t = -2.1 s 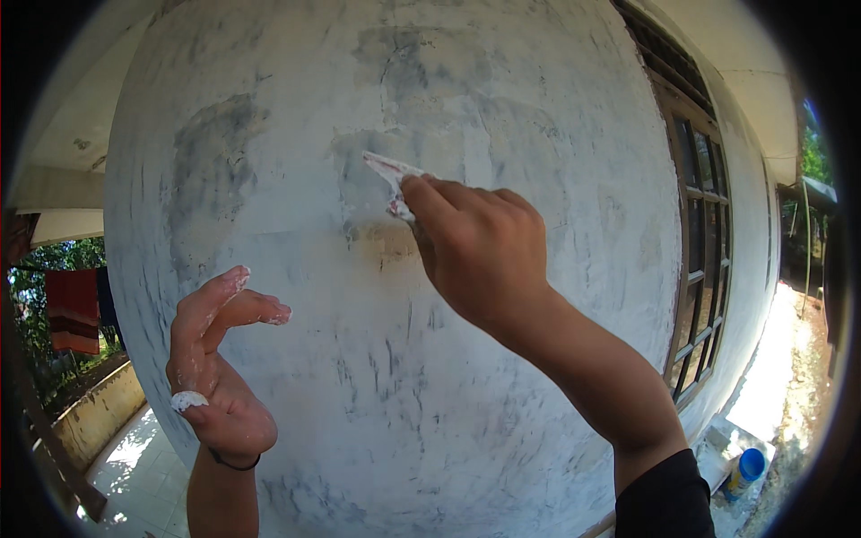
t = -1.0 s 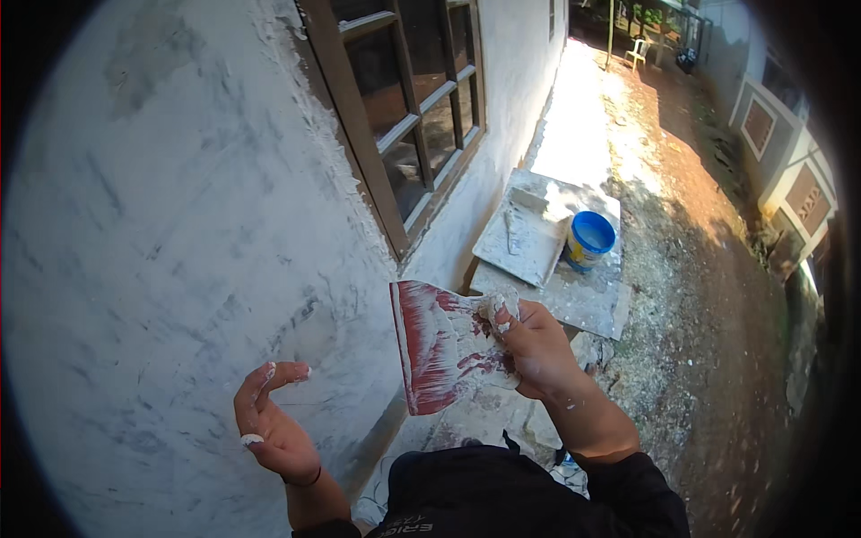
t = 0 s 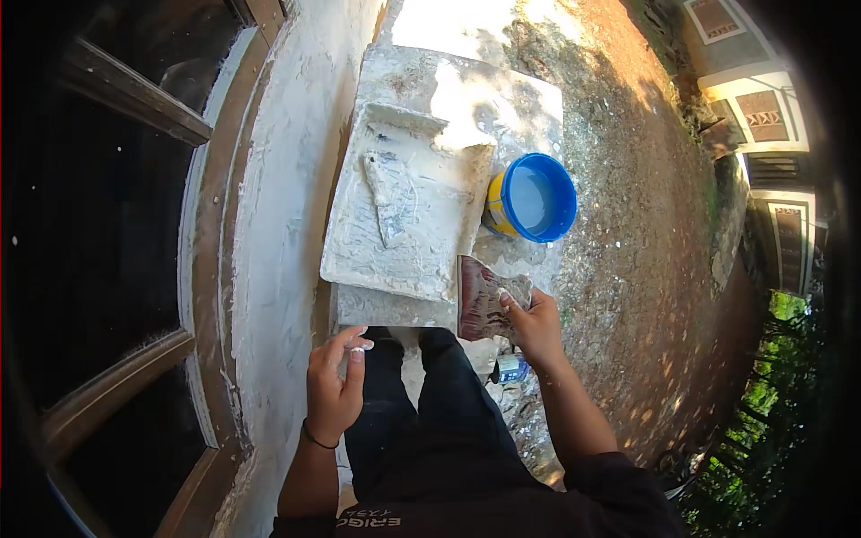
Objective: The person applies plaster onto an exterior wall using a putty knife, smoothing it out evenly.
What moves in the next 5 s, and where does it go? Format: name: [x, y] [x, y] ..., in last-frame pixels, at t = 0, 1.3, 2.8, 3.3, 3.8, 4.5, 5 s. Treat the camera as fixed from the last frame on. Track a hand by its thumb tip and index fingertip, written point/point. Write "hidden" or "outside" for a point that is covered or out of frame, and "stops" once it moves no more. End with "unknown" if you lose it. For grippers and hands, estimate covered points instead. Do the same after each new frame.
red plastic putty knife: [490, 299] [429, 171] [429, 175] [429, 170] [426, 168] [426, 163] [430, 152]
left hand: [355, 349]/[362, 329] [376, 299]/[383, 286] [385, 292]/[394, 279] [393, 275]/[402, 267] [386, 274]/[397, 268] [389, 284]/[399, 273] [381, 284]/[390, 275]
right hand: [500, 293]/[496, 295] [427, 189]/[424, 171] [442, 187]/[430, 174] [432, 184]/[426, 166] [434, 188]/[426, 170] [439, 178]/[429, 161] [438, 156]/[438, 153]

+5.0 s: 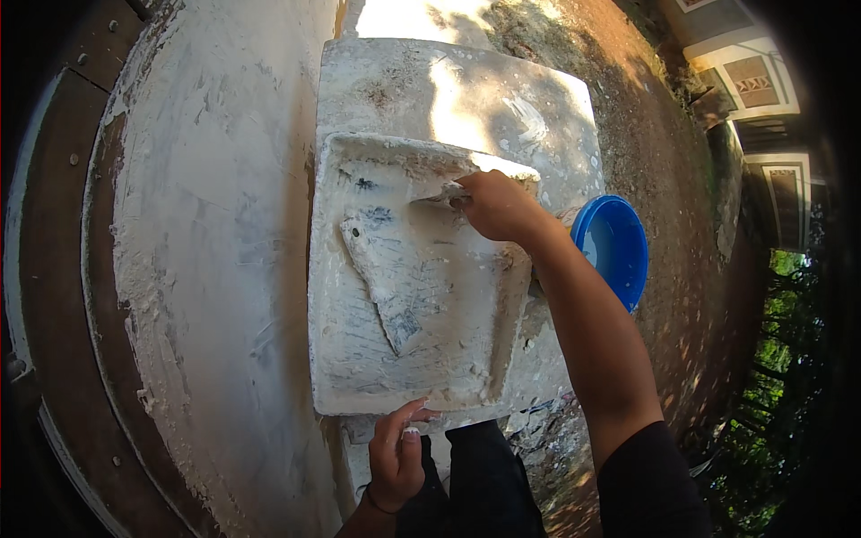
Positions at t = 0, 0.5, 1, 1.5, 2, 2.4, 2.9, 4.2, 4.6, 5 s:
red plastic putty knife: [447, 199] [442, 221] [444, 244] [443, 240] [439, 239] [443, 247] [470, 240] [446, 225] [444, 256] [445, 253]
left hand: [409, 429]/[417, 403] [405, 431]/[413, 403] [404, 428]/[414, 402] [404, 419]/[418, 391] [408, 416]/[418, 388] [465, 390]/[467, 357] [442, 330]/[441, 300] [408, 324]/[404, 297] [406, 343]/[405, 313] [411, 336]/[410, 306]
right hand: [460, 206]/[457, 200] [461, 228]/[457, 222] [453, 274]/[439, 239] [457, 273]/[442, 235] [455, 276]/[436, 234] [456, 280]/[441, 240] [480, 277]/[475, 234] [464, 240]/[451, 214] [452, 287]/[442, 254] [452, 289]/[442, 248]

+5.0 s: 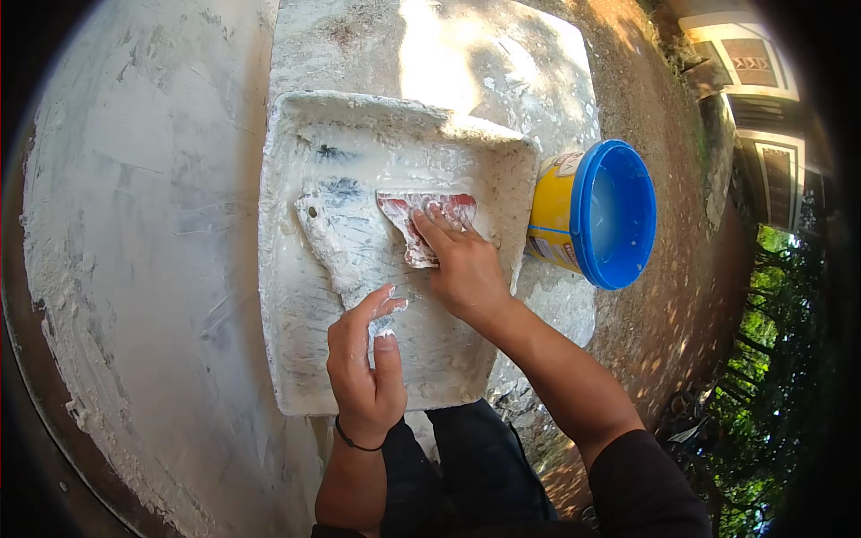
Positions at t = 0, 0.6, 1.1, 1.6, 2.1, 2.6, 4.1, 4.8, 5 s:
red plastic putty knife: [424, 219] [454, 213] [441, 256] [429, 218] [432, 236] [426, 218] [433, 224] [422, 205] [425, 201]
left hand: [383, 329]/[381, 289] [403, 338]/[398, 305] [403, 339]/[396, 306] [411, 332]/[405, 298] [412, 331]/[408, 299] [398, 335]/[395, 303] [385, 335]/[390, 312] [393, 335]/[396, 310] [393, 332]/[395, 306]
right hand: [433, 261]/[420, 214] [479, 246]/[458, 204] [450, 290]/[435, 253] [440, 248]/[425, 212] [450, 267]/[429, 232] [439, 252]/[423, 216] [450, 248]/[436, 225] [433, 238]/[424, 210] [431, 232]/[419, 210]

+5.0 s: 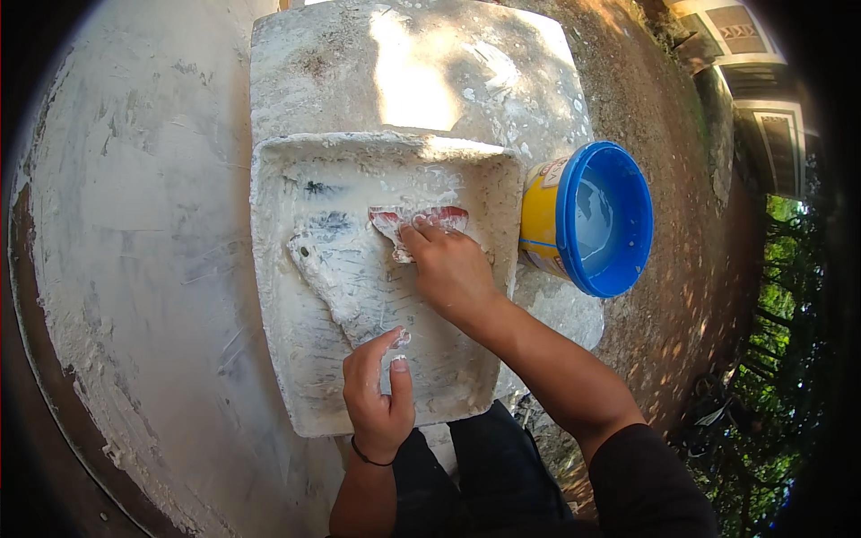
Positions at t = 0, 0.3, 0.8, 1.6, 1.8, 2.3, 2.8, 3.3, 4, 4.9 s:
red plastic putty knife: [416, 226] [421, 245] [418, 232] [415, 234] [409, 215] [422, 230] [417, 233] [417, 249] [416, 239] [423, 255]
left hand: [393, 358]/[394, 333] [394, 365]/[393, 338] [402, 366]/[399, 340] [387, 341]/[379, 306] [388, 340]/[382, 305] [381, 349]/[375, 316] [377, 357]/[373, 325] [375, 365]/[371, 332] [384, 355]/[380, 324] [392, 352]/[390, 321]
right hand: [424, 256]/[411, 235] [436, 272]/[427, 258] [432, 258]/[417, 246] [443, 251]/[419, 232] [431, 232]/[410, 217] [450, 252]/[428, 233] [420, 261]/[412, 228] [419, 275]/[413, 244] [414, 270]/[410, 239] [420, 288]/[413, 253]

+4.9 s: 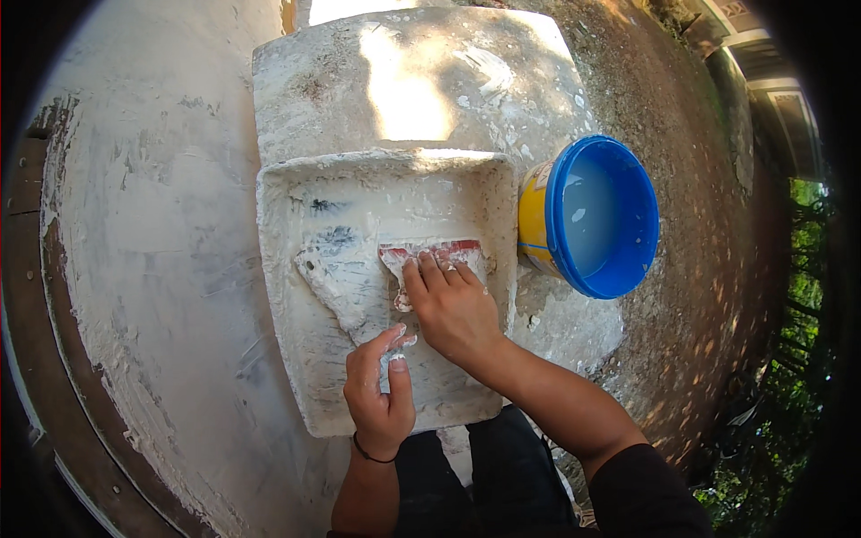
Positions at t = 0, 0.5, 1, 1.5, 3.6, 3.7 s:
red plastic putty knife: [425, 262] [418, 240] [415, 247] [418, 216] [426, 231] [424, 235]
left hand: [392, 357]/[391, 328] [387, 354]/[388, 326] [384, 347]/[386, 322] [384, 345]/[385, 320] [372, 377]/[372, 352] [371, 377]/[372, 352]
right hand: [424, 294]/[415, 261] [422, 269]/[415, 243] [420, 277]/[413, 249] [421, 243]/[416, 219] [436, 259]/[425, 232] [436, 265]/[425, 236]

